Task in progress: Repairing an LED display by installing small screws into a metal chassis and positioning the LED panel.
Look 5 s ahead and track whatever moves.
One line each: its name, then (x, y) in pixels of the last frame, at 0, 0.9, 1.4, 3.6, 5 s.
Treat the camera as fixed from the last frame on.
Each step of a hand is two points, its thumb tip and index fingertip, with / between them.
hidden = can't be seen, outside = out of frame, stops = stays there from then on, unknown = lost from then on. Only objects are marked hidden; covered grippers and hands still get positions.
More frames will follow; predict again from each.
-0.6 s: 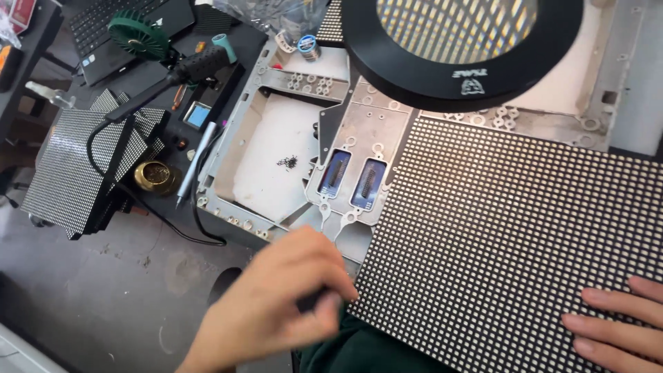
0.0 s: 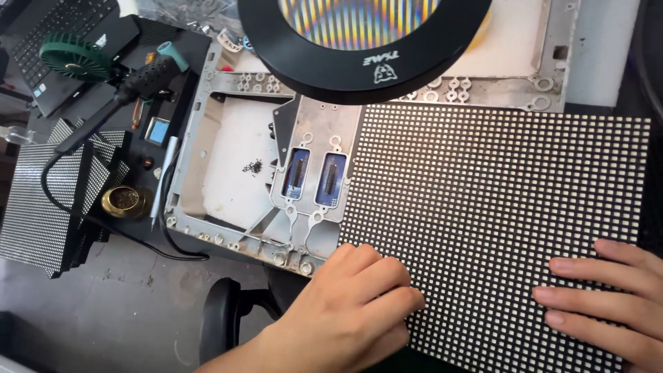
left hand: (401, 310)/(411, 303) (401, 293)/(411, 291) (409, 293)/(423, 294) (222, 188)/(229, 184) (433, 317)/(443, 323)
right hand: outside/(549, 315) outside/(551, 315) outside/(551, 315) (580, 338)/(536, 315) outside/(551, 337)

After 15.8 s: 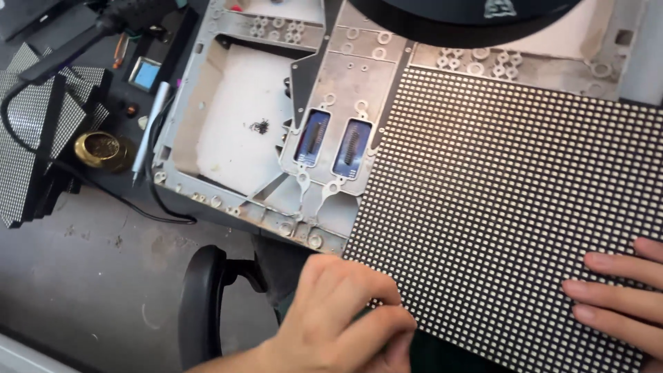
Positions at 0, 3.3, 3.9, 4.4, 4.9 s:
left hand: (405, 314)/(402, 316) (233, 118)/(228, 122) (401, 302)/(420, 303) (521, 347)/(499, 328) (536, 335)/(533, 336)

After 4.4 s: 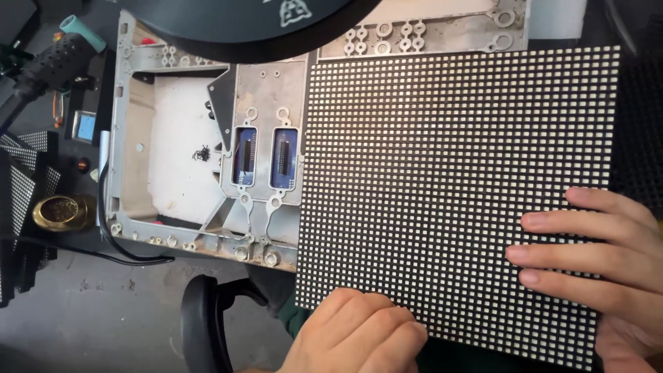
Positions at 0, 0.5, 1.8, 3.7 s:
silver pen-shaped electric screwdriver: (103, 180) (103, 180) (103, 180) (55, 313)
left hand: (422, 352)/(416, 328) (446, 331)/(446, 332) (5, 246)/(6, 241) outside

